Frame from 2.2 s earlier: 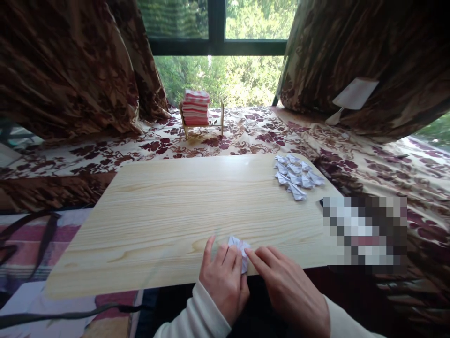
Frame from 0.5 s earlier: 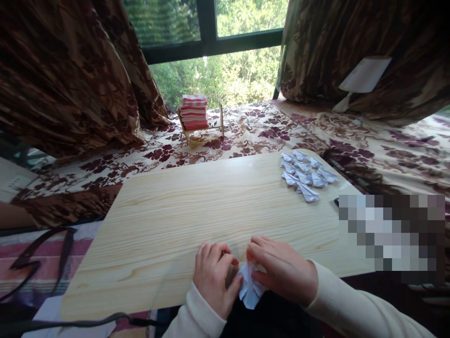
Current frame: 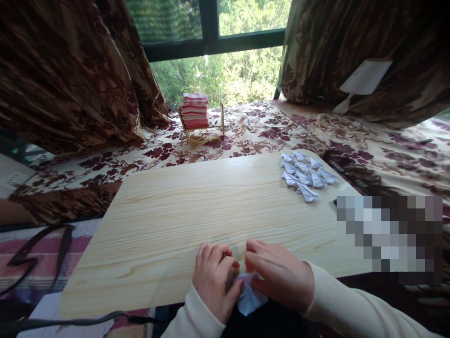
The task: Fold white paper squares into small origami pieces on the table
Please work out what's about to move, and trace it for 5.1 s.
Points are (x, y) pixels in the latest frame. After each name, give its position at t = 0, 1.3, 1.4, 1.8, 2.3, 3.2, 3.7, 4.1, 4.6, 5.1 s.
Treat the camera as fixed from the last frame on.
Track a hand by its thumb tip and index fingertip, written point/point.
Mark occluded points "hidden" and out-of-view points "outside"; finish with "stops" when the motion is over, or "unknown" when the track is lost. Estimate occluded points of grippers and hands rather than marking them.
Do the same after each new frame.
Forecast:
folded white origami paper: (250, 292) (239, 245) (241, 245) (247, 230) (242, 234) (247, 250) stops
left hand: (241, 277)/(239, 269) (239, 237)/(244, 244) (238, 236)/(243, 243) (228, 242)/(243, 260) (233, 233)/(242, 254) (244, 263)/(249, 266) (244, 261)/(249, 267) (244, 271)/(252, 266) (245, 274)/(252, 268) (253, 287)/(253, 267)
right hand: (258, 279)/(250, 275) (249, 246)/(250, 257) (250, 246)/(253, 256) (265, 238)/(256, 234) (258, 256)/(247, 252) (255, 270)/(252, 273) (254, 262)/(254, 272) (255, 261)/(255, 270) (258, 268)/(252, 270) (269, 284)/(248, 267)

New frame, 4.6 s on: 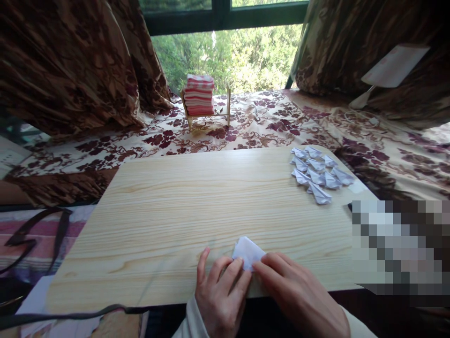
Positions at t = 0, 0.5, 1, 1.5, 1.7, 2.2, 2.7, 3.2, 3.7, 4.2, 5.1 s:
folded white origami paper: (248, 254) (248, 254) (248, 255) (249, 255) (252, 268) (253, 271) (253, 275) (251, 276) (252, 276) (252, 268) (257, 250)
left hand: (248, 283)/(255, 275) (255, 297)/(256, 274) (244, 283)/(252, 272) (244, 289)/(254, 276) (251, 307)/(255, 284) (257, 302)/(256, 272) (250, 297)/(255, 271) (245, 293)/(253, 273) (243, 290)/(252, 274) (243, 264)/(245, 261) (244, 261)/(246, 257)
right hand: (261, 275)/(254, 276) (272, 293)/(250, 272) (271, 294)/(251, 279) (275, 281)/(254, 267) (281, 251)/(267, 243) (259, 262)/(264, 269) (261, 269)/(266, 274) (264, 277)/(250, 270) (274, 285)/(257, 277) (271, 262)/(268, 266) (277, 259)/(270, 262)

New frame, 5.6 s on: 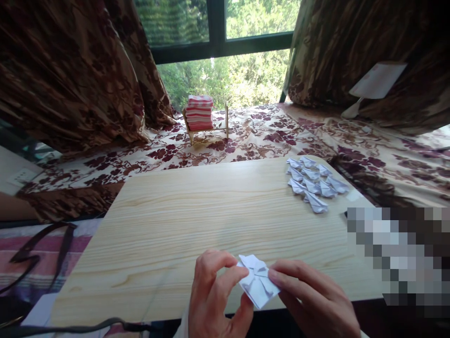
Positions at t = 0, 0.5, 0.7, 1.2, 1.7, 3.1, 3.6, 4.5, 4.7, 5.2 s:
folded white origami paper: (257, 280) (260, 283) (260, 280) (247, 256) (247, 261) (251, 258) (251, 259) (249, 259) (249, 260) (252, 261)
left hand: (240, 283)/(245, 273) (235, 281)/(252, 281) (236, 278)/(252, 279) (240, 256)/(242, 264) (240, 247)/(242, 255) (245, 284)/(255, 273) (245, 284)/(255, 274) (248, 291)/(255, 277) (248, 294)/(256, 279) (248, 295)/(257, 280)
right hand: (283, 285)/(269, 278) (285, 288)/(272, 281) (285, 288)/(271, 286) (277, 267)/(269, 246) (267, 267)/(259, 266) (263, 285)/(256, 279) (257, 281)/(256, 288) (256, 271)/(258, 284) (256, 273)/(259, 283) (272, 294)/(252, 278)

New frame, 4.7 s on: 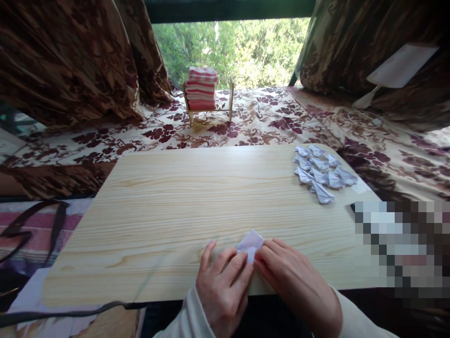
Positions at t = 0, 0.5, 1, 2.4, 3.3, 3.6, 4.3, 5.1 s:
left hand: (249, 281)/(257, 267) (249, 282)/(258, 267) (253, 284)/(260, 263) (246, 270)/(254, 258) (248, 271)/(256, 260) (246, 266)/(256, 259) (249, 261)/(257, 248) (247, 257)/(255, 247)
right hand: (257, 260)/(259, 270) (273, 281)/(253, 265) (280, 286)/(256, 266) (268, 282)/(249, 265) (282, 265)/(265, 254) (265, 244)/(266, 249) (263, 246)/(259, 248) (261, 255)/(252, 247)

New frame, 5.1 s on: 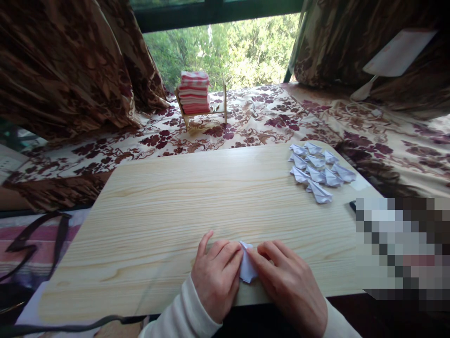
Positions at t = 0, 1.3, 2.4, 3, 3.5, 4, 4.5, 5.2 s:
left hand: (240, 266)/(248, 254) (241, 258)/(246, 247) (243, 260)/(247, 246) (243, 259)/(247, 247) (241, 259)/(247, 248) (240, 265)/(240, 250) (234, 279)/(240, 273) (237, 269)/(243, 264)
right hand: (254, 263)/(246, 255) (255, 257)/(249, 255) (258, 266)/(250, 261) (260, 278)/(246, 264) (265, 275)/(245, 256) (280, 277)/(250, 259) (266, 261)/(249, 255) (259, 278)/(255, 274)

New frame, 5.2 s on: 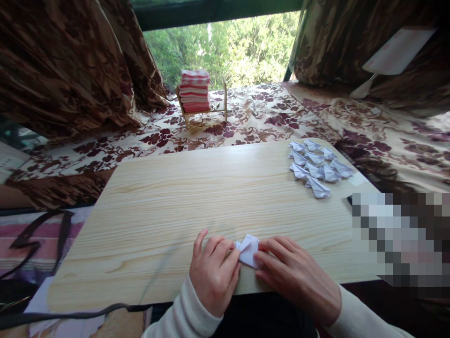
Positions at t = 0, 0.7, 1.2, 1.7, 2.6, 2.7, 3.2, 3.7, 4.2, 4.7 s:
left hand: (239, 259)/(244, 255) (246, 260)/(244, 256) (244, 255)/(247, 254) (243, 259)/(248, 252) (244, 266)/(249, 254) (245, 268)/(250, 254) (246, 270)/(251, 256) (246, 269)/(252, 256) (245, 267)/(252, 256) (242, 264)/(250, 258)
right hand: (260, 267)/(256, 264) (258, 260)/(259, 269) (256, 262)/(252, 263) (260, 257)/(258, 262) (258, 246)/(260, 260) (258, 246)/(260, 260) (273, 244)/(273, 252) (282, 275)/(256, 253) (289, 270)/(261, 252) (284, 260)/(266, 254)

